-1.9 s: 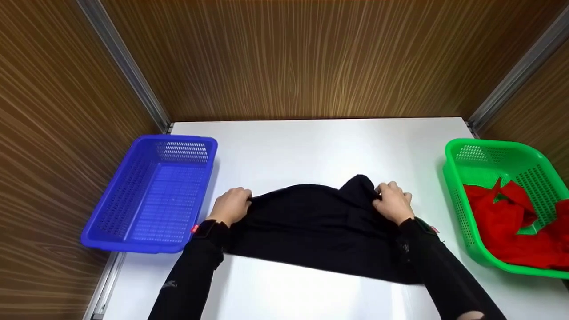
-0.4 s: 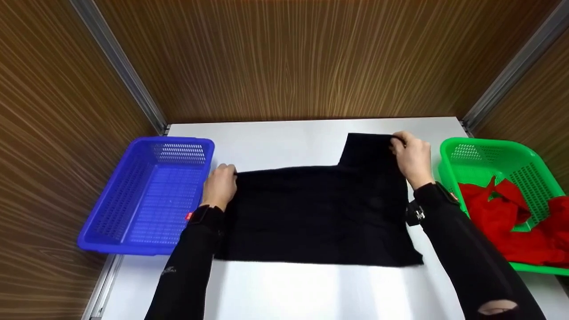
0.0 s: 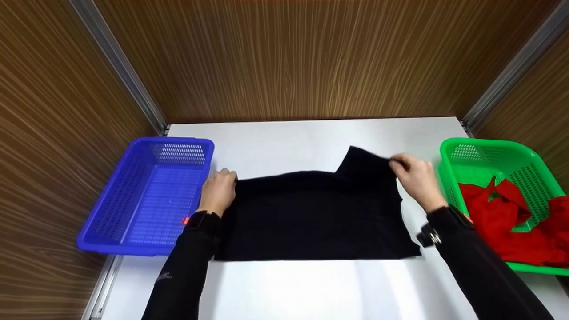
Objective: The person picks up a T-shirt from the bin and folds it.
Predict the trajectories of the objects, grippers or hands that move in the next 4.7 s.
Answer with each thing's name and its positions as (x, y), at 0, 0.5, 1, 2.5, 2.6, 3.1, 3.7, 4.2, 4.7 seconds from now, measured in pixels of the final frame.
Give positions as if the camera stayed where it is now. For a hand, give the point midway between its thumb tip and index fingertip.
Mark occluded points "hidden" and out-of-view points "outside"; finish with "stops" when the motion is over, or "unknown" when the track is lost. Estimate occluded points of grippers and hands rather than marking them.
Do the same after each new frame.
black T-shirt: (317, 216) (316, 224) (314, 226) (306, 219) (306, 216) (324, 193) (338, 189) stops
left hand: (238, 180) (237, 194) (239, 201) (292, 237) (299, 239) (329, 239) (326, 245) (333, 237) (327, 229)
right hand: (396, 159) (402, 211) (395, 241) (322, 211) (327, 205) (333, 209) (352, 232) (361, 239) (378, 235)

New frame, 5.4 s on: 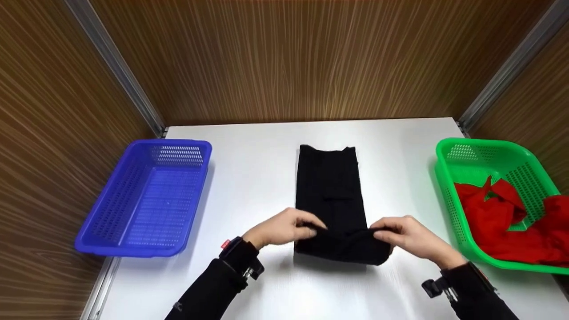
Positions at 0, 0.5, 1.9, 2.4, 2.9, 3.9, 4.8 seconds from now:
black T-shirt: (333, 209) (333, 206) (329, 202) (329, 202) (326, 210) (325, 228) (322, 224)
left hand: (325, 227) (320, 190) (308, 248) (301, 242) (294, 224) (296, 193) (291, 195)
right hand: (377, 230) (367, 193) (361, 246) (370, 243) (377, 225) (361, 197) (358, 200)

